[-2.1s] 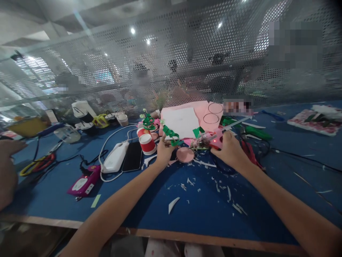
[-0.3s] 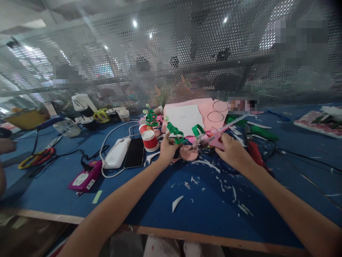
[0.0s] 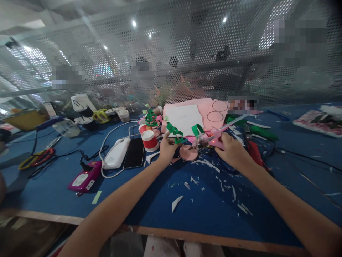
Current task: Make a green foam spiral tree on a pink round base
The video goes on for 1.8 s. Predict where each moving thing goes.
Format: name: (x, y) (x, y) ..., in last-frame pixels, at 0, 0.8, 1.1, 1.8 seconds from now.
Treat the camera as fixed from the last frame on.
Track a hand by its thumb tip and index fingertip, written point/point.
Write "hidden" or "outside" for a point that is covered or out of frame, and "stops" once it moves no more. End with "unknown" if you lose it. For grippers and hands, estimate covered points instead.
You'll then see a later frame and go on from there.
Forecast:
right hand: (216, 146)/(217, 142) (214, 145)/(217, 131) stops

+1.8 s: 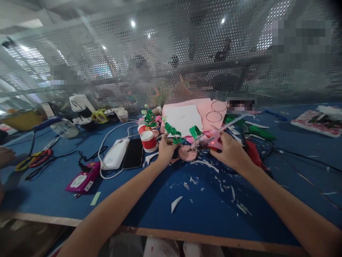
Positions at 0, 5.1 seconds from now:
green foam spiral tree: (174, 133) (184, 139)
pink hot glue gun: (213, 141) (283, 142)
dark green foam scrap: (261, 132) (254, 130)
left hand: (181, 143)/(174, 132) (182, 150)/(181, 134)
right hand: (211, 147)/(215, 132) (244, 126)/(248, 126)

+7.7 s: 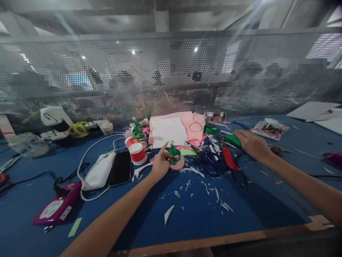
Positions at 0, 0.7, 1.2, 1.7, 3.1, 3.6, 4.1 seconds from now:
pink hot glue gun: (273, 148) (259, 147) (260, 143) (260, 139) (254, 149) (250, 155) (258, 161)
right hand: (240, 138)/(233, 134) (252, 147)/(279, 144) unknown

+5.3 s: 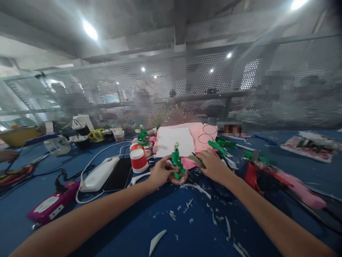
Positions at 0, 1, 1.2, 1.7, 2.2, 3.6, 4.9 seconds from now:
light green sheet piece: (196, 161) (195, 183) (195, 189) (203, 169) (200, 171) (193, 173) (188, 179)

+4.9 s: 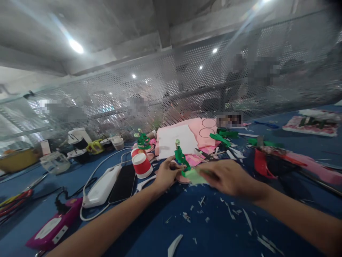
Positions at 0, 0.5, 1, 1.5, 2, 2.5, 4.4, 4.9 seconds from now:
green foam spiral tree: (180, 157) (180, 157) (180, 156) (180, 156) (180, 156) (180, 156) (174, 153) (177, 153)
light green sheet piece: (197, 176) (197, 175) (206, 157) (195, 179) (192, 181) (206, 154) (240, 151) (240, 151)
left hand: (186, 169)/(181, 163) (186, 170)/(181, 162) (186, 169)/(181, 160) (186, 169)/(182, 161) (187, 169)/(182, 161) (187, 170)/(183, 161) (184, 164)/(181, 153) (185, 169)/(183, 154)
right hand: (205, 168)/(200, 166) (203, 169)/(199, 164) (206, 160)/(203, 157) (206, 171)/(199, 169) (208, 181)/(198, 179) (209, 156)/(204, 152) unknown

